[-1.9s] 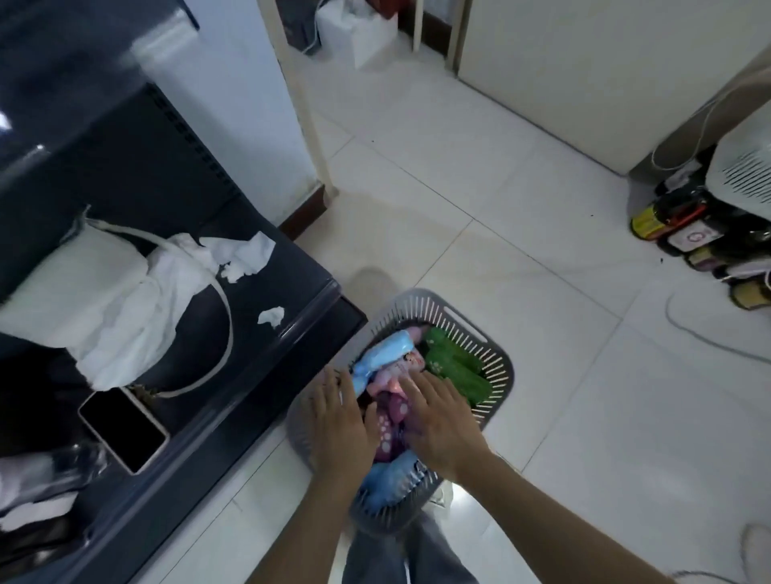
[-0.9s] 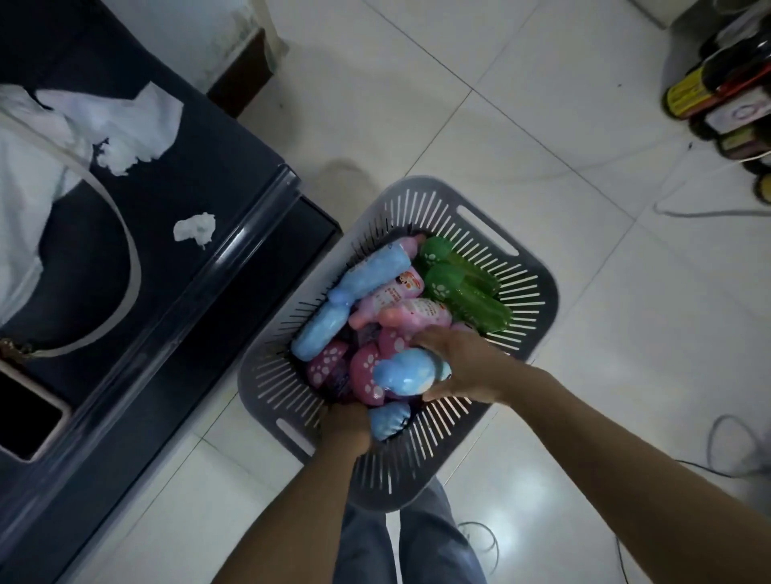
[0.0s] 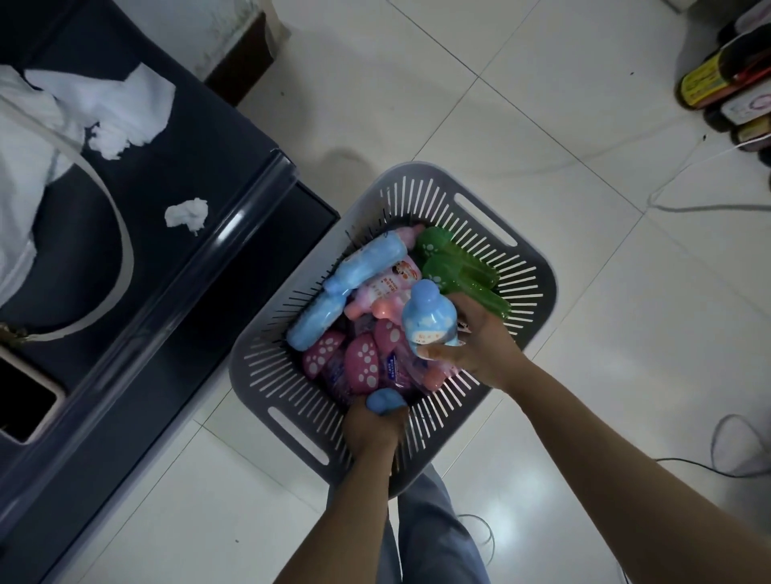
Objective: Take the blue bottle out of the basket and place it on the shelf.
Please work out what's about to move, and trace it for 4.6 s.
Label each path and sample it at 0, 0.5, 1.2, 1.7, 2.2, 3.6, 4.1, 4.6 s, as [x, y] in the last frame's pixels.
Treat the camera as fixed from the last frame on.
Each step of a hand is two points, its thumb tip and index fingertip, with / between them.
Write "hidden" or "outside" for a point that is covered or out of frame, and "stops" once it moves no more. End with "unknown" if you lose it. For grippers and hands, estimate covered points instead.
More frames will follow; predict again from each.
small blue bottle: [384, 405] [227, 508] hidden hidden hidden hidden hidden hidden
left hand: [403, 406]/[378, 397] [309, 503]/[243, 397] unknown
right hand: [417, 355]/[431, 306] [393, 438]/[413, 294] unknown

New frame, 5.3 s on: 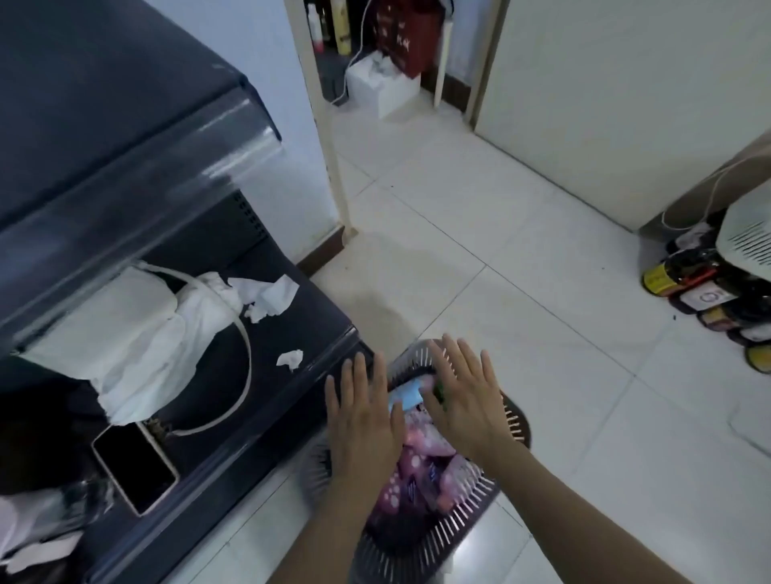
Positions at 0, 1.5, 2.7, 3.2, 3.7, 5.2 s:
small blue bottle: [408, 394] [416, 408] hidden hidden hidden hidden
left hand: [397, 397]/[373, 357] [382, 455]/[363, 438] unknown
right hand: [420, 379]/[432, 352] [416, 424]/[423, 396] unknown

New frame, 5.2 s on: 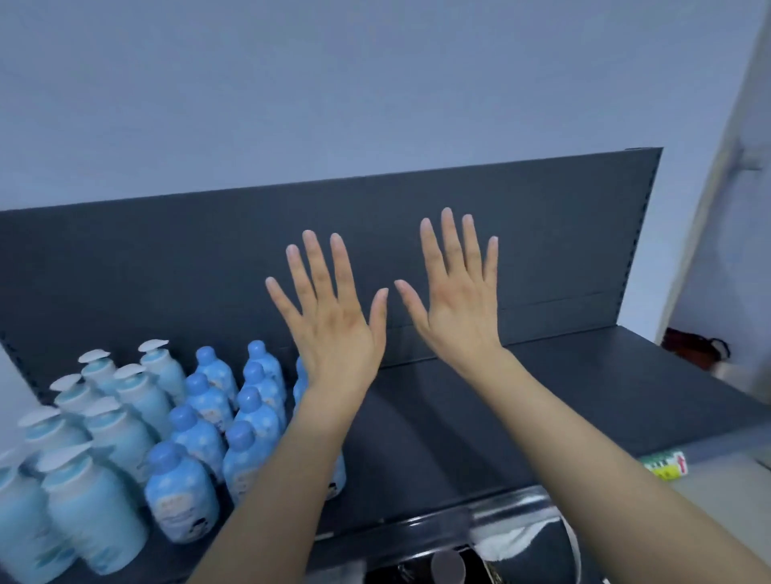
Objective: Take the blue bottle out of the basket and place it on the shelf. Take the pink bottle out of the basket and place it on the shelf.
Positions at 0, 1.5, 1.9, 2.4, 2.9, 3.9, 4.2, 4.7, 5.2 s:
small pink bottle: outside outside outside outside outside outside outside [515, 419] [407, 358]
small pink bottle: outside outside outside outside outside outside [683, 511] [435, 424] [394, 399]
left hand: [377, 286]/[328, 238] outside outside outside outside outside outside/[706, 486] [489, 425]/[451, 409] [429, 400]/[400, 392]
right hand: [401, 275]/[429, 222] outside outside unknown

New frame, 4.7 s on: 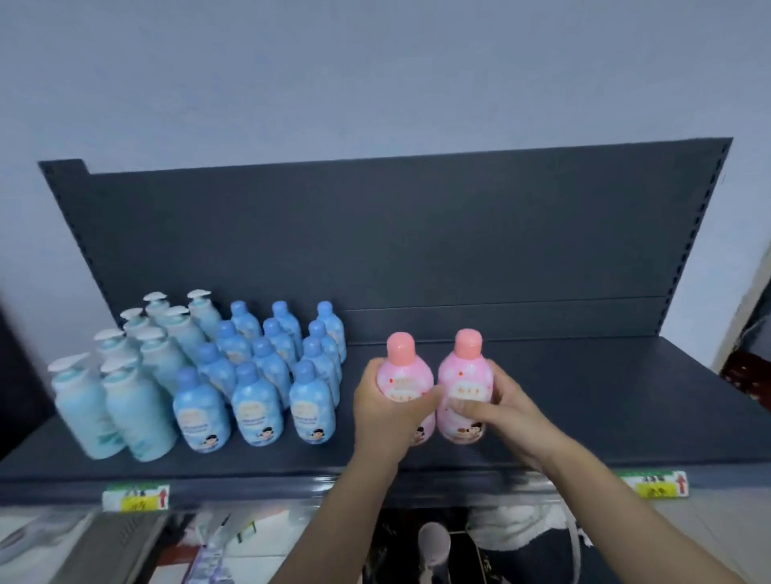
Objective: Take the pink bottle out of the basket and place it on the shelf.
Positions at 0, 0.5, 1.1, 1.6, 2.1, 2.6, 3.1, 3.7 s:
small pink bottle: [465, 388] [401, 334] [361, 328] stops
small pink bottle: [405, 388] [385, 364] [366, 353] stops
left hand: [442, 391]/[409, 371] [411, 369]/[385, 358] [391, 351]/[363, 343] [378, 311]/[355, 293] [499, 267]/[465, 214] outside outside outside
right hand: [454, 411]/[451, 374] [388, 346]/[394, 331] [353, 340]/[362, 327] [387, 298]/[391, 294] [525, 259]/[564, 207] outside outside outside

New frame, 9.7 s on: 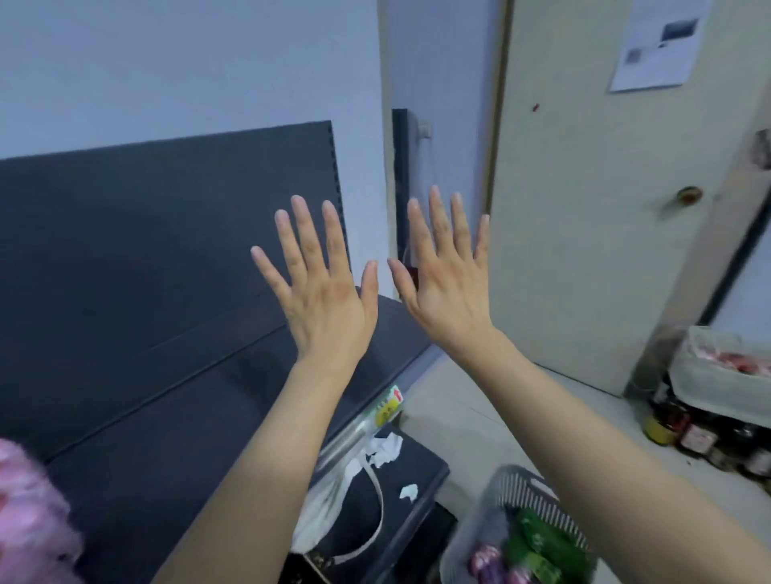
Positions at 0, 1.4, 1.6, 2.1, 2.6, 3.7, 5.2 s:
pink mushroom-cap bottle: hidden [539, 577] outside outside [551, 554] [312, 367] [109, 398]
pink mushroom-cap bottle: hidden hidden hidden hidden [517, 582] [228, 446] [140, 432]
left hand: [368, 256]/[320, 200] [534, 552]/[498, 530] unknown
right hand: [393, 252]/[416, 201] [542, 564]/[554, 544] outside outside [542, 573]/[554, 563] [289, 404]/[289, 381] [129, 413]/[119, 410]

